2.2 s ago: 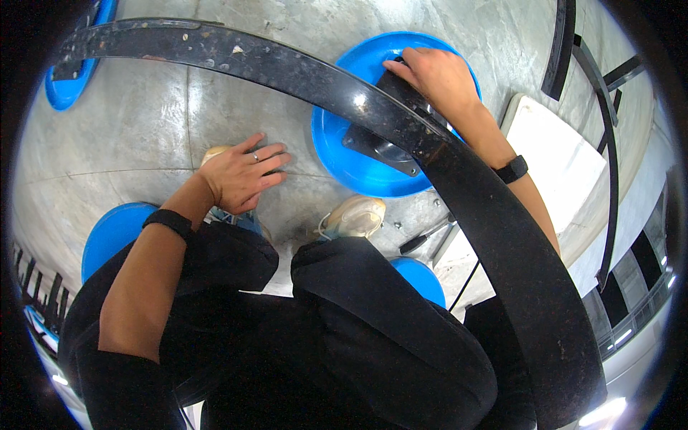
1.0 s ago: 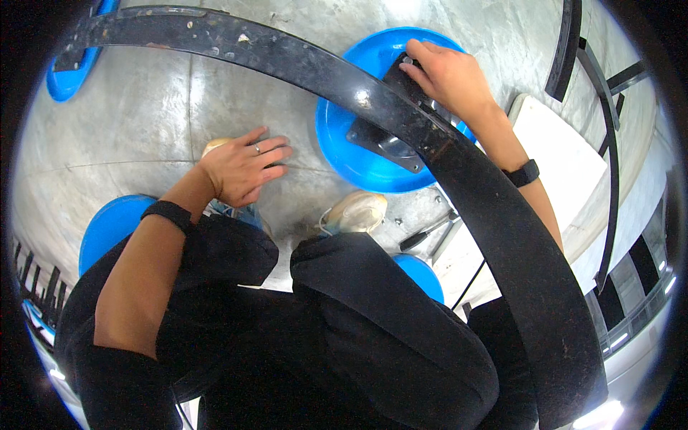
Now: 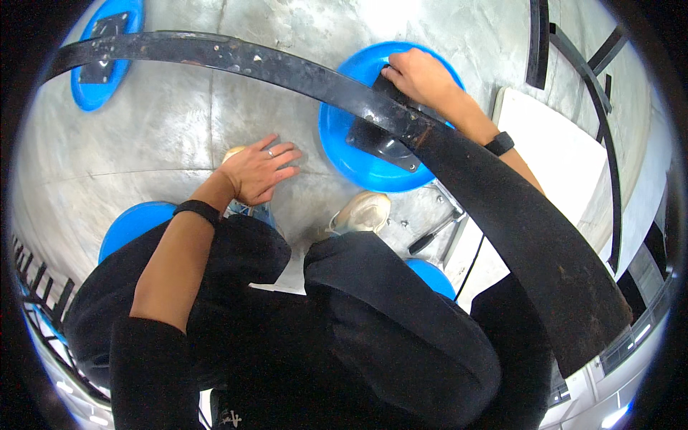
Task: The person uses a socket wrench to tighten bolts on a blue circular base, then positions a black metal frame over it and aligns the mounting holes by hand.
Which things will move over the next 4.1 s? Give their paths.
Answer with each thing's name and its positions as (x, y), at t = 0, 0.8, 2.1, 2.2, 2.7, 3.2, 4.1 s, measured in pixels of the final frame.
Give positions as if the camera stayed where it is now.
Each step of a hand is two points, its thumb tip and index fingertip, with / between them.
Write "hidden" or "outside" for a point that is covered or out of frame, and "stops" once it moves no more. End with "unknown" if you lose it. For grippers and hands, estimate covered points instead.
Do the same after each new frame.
left hand: (270, 188)/(293, 170) (295, 154)/(304, 131) (346, 137)/(337, 120) (346, 138)/(339, 121) (344, 137)/(332, 128) (337, 137)/(333, 121) (326, 125)/(319, 113)
right hand: (387, 69)/(401, 71) (443, 200)/(437, 199) (408, 164)/(410, 163) (409, 165)/(410, 162) (409, 166)/(408, 167) (405, 166)/(405, 170) (454, 116)/(451, 109)

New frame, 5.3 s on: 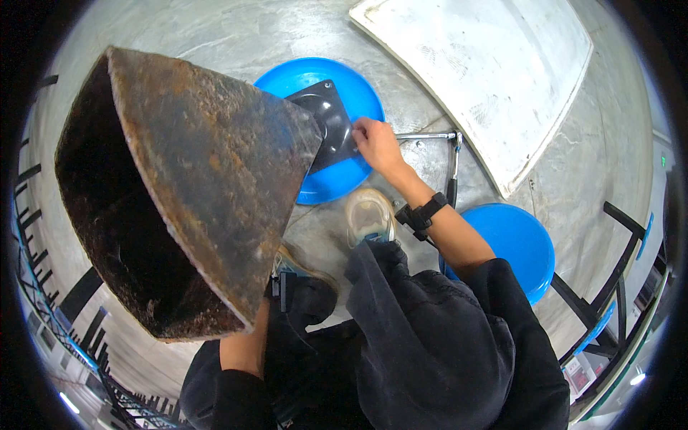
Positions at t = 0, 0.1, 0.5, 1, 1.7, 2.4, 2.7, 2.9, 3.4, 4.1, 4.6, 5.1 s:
left hand: (288, 179)/(284, 181) (288, 178)/(285, 181) (285, 178)/(282, 179) (291, 177)/(287, 177) (288, 178)/(283, 179) (294, 172)/(290, 173) (293, 173)/(290, 174) (292, 176)/(287, 175) (292, 176)/(286, 177) (292, 176)/(288, 177) (282, 189)/(265, 179) (282, 189)/(272, 180)
right hand: (357, 133)/(358, 130) (357, 134)/(357, 130) (358, 131)/(358, 130) (363, 130)/(361, 128) (359, 131)/(357, 129) (358, 129)/(358, 127) (361, 129)/(359, 126) (364, 137)/(360, 132) (382, 132)/(390, 121) (382, 133)/(388, 124) (381, 133)/(389, 120) (362, 156)/(367, 138)

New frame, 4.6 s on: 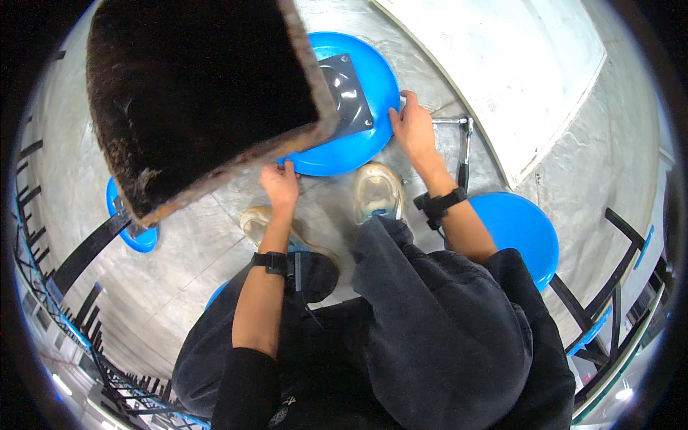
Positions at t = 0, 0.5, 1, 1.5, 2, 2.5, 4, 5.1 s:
left hand: (288, 162)/(271, 152) (288, 162)/(278, 153) (290, 161)/(281, 151) (288, 161)/(280, 150) (289, 160)/(282, 155) (288, 162)/(266, 150) (311, 155)/(299, 152) (306, 160)/(296, 154)
right hand: (392, 111)/(401, 100) (373, 133)/(378, 116) (369, 134)/(377, 114) (369, 133)/(376, 116) (367, 135)/(378, 123) (373, 118)/(377, 108) (353, 59)/(357, 56) (355, 61)/(349, 53)

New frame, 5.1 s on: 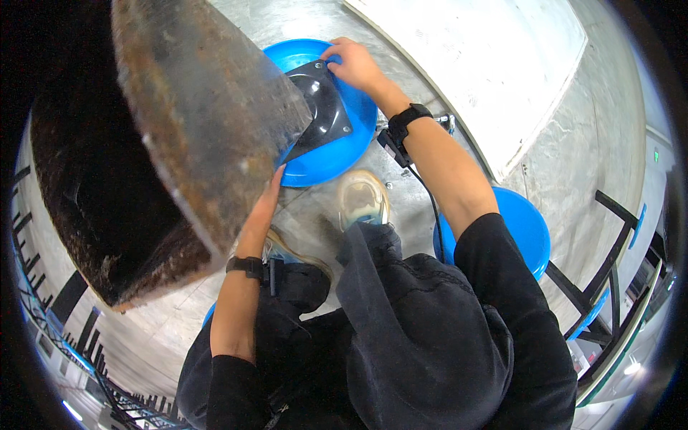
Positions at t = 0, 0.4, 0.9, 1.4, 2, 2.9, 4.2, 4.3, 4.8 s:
left hand: (286, 172)/(276, 166) (283, 169)/(272, 165) (284, 168)/(274, 164) (291, 165)/(282, 161) (285, 167)/(275, 164) (281, 168)/(273, 167) (280, 169)/(271, 162) (276, 167)/(267, 161) (304, 173)/(301, 157)
right hand: (329, 66)/(322, 59) (332, 68)/(318, 58) (333, 68)/(320, 59) (340, 68)/(329, 60) (334, 66)/(321, 59) (330, 66)/(317, 60) (351, 66)/(342, 50) (389, 83)/(386, 67) (406, 166)/(412, 161)

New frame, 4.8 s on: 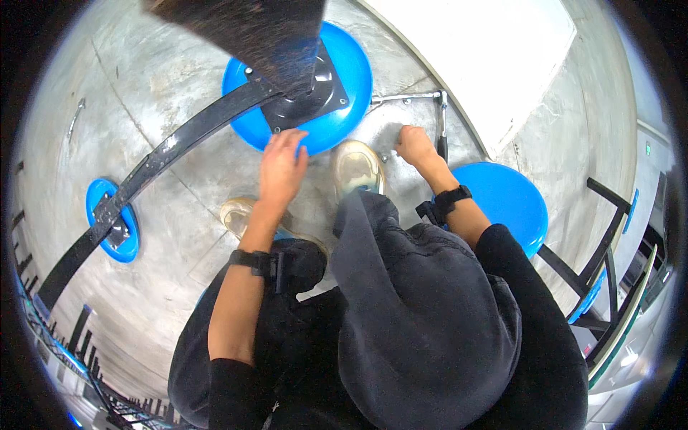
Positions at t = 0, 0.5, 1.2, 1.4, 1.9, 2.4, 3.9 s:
small silver bolt: (399, 140) (346, 100) (345, 99) (344, 100) (343, 99) (338, 96) (342, 93)
left hand: (294, 147)/(291, 131) (338, 144)/(329, 115) (334, 152)/(328, 126) (333, 152)/(327, 127) (334, 151)/(328, 127) (333, 150)/(328, 126) (327, 151)/(326, 127)
right hand: (396, 144)/(401, 139) (350, 105)/(349, 97) (346, 104)/(345, 98) (345, 104)/(346, 98) (344, 104)/(350, 97) (336, 102)/(352, 99) (335, 104)/(348, 91)

